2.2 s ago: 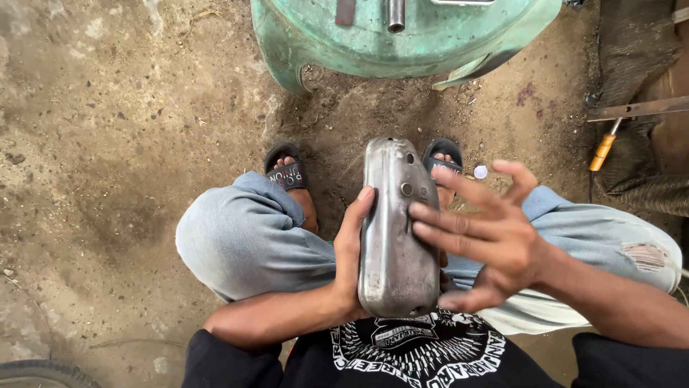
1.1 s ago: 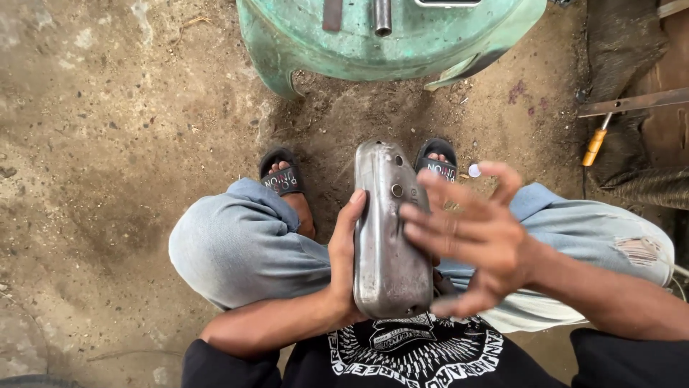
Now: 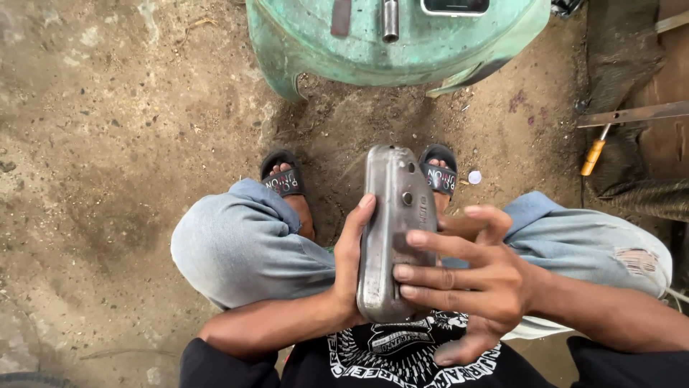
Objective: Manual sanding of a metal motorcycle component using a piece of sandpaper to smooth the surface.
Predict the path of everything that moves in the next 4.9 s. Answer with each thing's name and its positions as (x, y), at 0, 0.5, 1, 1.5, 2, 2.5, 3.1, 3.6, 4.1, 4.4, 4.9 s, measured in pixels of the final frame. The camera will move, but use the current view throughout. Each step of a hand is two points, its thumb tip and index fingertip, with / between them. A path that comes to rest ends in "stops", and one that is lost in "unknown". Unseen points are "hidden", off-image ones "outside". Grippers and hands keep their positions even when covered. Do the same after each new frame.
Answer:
small folded dark sandpaper piece: (398, 281) (402, 282) (397, 280) (402, 277) (410, 242) (408, 225) (413, 230) (416, 223) (414, 227) (408, 236) (408, 240)
left hand: (363, 201)/(425, 208) (368, 200)/(429, 211) (363, 199)/(426, 201) (365, 201)/(418, 201) (366, 203)/(412, 196) (359, 200)/(420, 204) (364, 201)/(416, 193) (363, 199)/(428, 201) (359, 201)/(425, 203) (358, 202)/(414, 190) (357, 197)/(422, 194)
right hand: (437, 360)/(405, 290) (437, 357)/(407, 290) (446, 367)/(400, 291) (447, 362)/(403, 288) (444, 334)/(408, 252) (437, 298)/(410, 235) (443, 321)/(414, 239) (441, 300)/(416, 232) (439, 298)/(415, 235) (431, 321)/(407, 246) (446, 333)/(407, 252)

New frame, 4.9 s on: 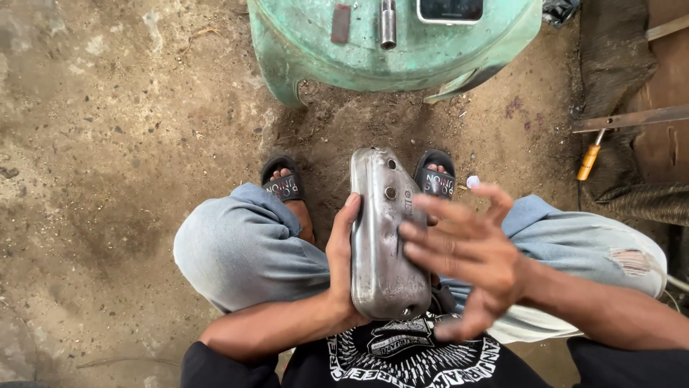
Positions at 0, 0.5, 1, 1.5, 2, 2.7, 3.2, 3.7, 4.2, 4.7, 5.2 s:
small folded dark sandpaper piece: (403, 240) (407, 237) (410, 234) (411, 233) (407, 240) (397, 281) (402, 265) (409, 235) (408, 231) (410, 233) (408, 244)
right hand: (440, 331)/(401, 252) (439, 322)/(405, 250) (439, 312)/(410, 244) (438, 299)/(414, 242) (436, 310)/(408, 252) (435, 347)/(402, 287) (442, 344)/(402, 272) (442, 315)/(407, 242) (433, 303)/(410, 240) (433, 307)/(410, 246) (436, 318)/(408, 253)

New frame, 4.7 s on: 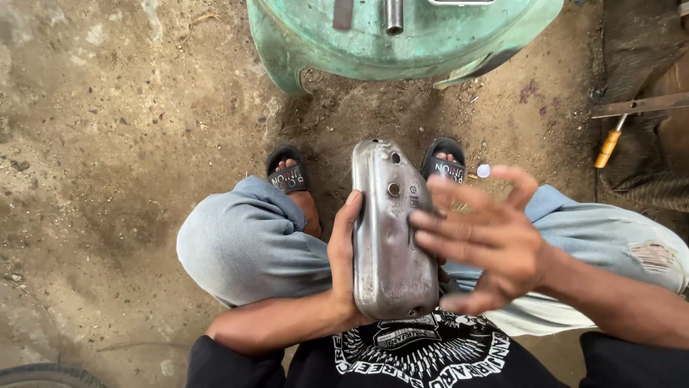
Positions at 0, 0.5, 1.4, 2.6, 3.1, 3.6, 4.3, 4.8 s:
small folded dark sandpaper piece: (413, 228) (412, 240) (407, 244) (407, 234) (406, 245) (406, 258) (409, 232) (416, 214)
right hand: (437, 304)/(414, 242) (440, 316)/(411, 250) (435, 325)/(407, 253) (440, 293)/(414, 225) (442, 296)/(415, 227) (446, 337)/(409, 270) (438, 317)/(410, 241) (437, 292)/(415, 223)

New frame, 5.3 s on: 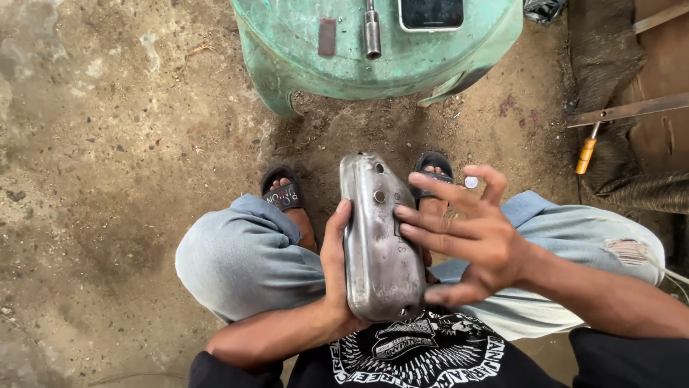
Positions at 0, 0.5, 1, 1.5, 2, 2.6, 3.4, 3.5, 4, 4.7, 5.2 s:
small folded dark sandpaper piece: (398, 222) (400, 227) (401, 235) (397, 244) (398, 243) (398, 234) (394, 255) (393, 268) (391, 277) (386, 250) (393, 246)
left hand: (344, 205)/(408, 204) (346, 208)/(408, 200) (348, 209)/(403, 199) (346, 210)/(402, 197) (349, 209)/(402, 197) (344, 208)/(400, 196) (343, 209)/(399, 199) (342, 206)/(409, 206) (340, 203)/(412, 214) (335, 210)/(386, 198) (344, 206)/(392, 194)
right hand: (422, 294)/(400, 232) (423, 293)/(402, 236) (423, 303)/(402, 245) (423, 305)/(398, 253) (432, 315)/(399, 253) (432, 311)/(398, 241) (430, 335)/(394, 263) (432, 337)/(392, 278) (433, 345)/(394, 285) (418, 330)/(386, 259) (424, 322)/(394, 257)

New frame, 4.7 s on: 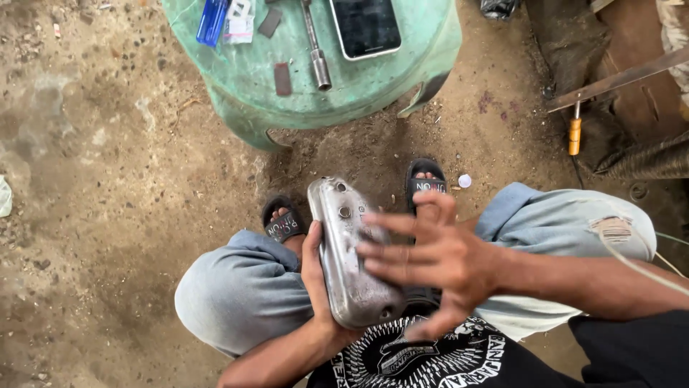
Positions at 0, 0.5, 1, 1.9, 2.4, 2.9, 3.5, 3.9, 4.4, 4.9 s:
small folded dark sandpaper piece: (363, 260) (368, 256) (373, 244) (367, 282) (367, 290) (369, 289) (370, 264) (368, 271) (381, 246) (379, 236)
left hand: (317, 227)/(365, 209) (324, 223)/(369, 205) (324, 223)/(375, 201) (321, 225)/(384, 222) (317, 227)/(384, 223) (316, 225)/(386, 227) (317, 223)/(385, 216) (322, 228)/(379, 216) (329, 232)/(379, 213) (326, 231)/(395, 221)
right hand: (402, 334)/(364, 269) (408, 326)/(369, 266) (405, 314)/(372, 251) (409, 340)/(371, 288) (405, 344)/(371, 295) (407, 340)/(376, 291) (403, 318)/(373, 269) (402, 335)/(371, 278) (405, 308)/(380, 252) (406, 297)/(382, 247)

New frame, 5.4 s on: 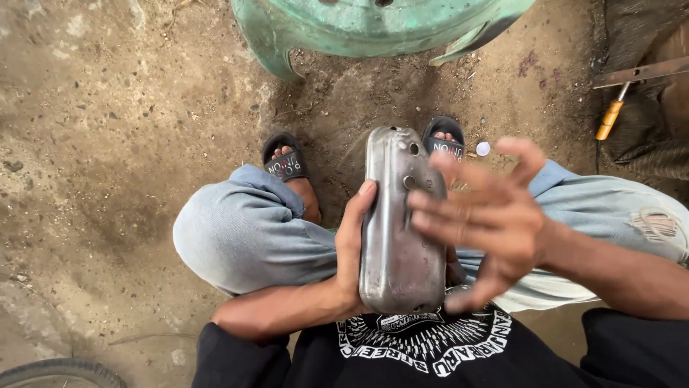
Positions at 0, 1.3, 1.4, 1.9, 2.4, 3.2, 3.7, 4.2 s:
small folded dark sandpaper piece: (411, 212) (399, 246) (393, 263) (394, 265) (399, 254) (402, 220) (405, 235) (412, 218)
left hand: (367, 185)/(437, 185) (371, 181)/(432, 179) (371, 178)/(452, 180) (370, 180)/(442, 185) (368, 179)/(434, 190) (365, 181)/(421, 175) (365, 183)/(429, 171) (355, 177)/(415, 168)
right hand: (451, 306)/(411, 222) (456, 325)/(401, 255) (453, 347)/(394, 273) (450, 342)/(401, 274) (457, 337)/(402, 266) (456, 314)/(401, 232) (460, 327)/(404, 247) (464, 309)/(412, 230)

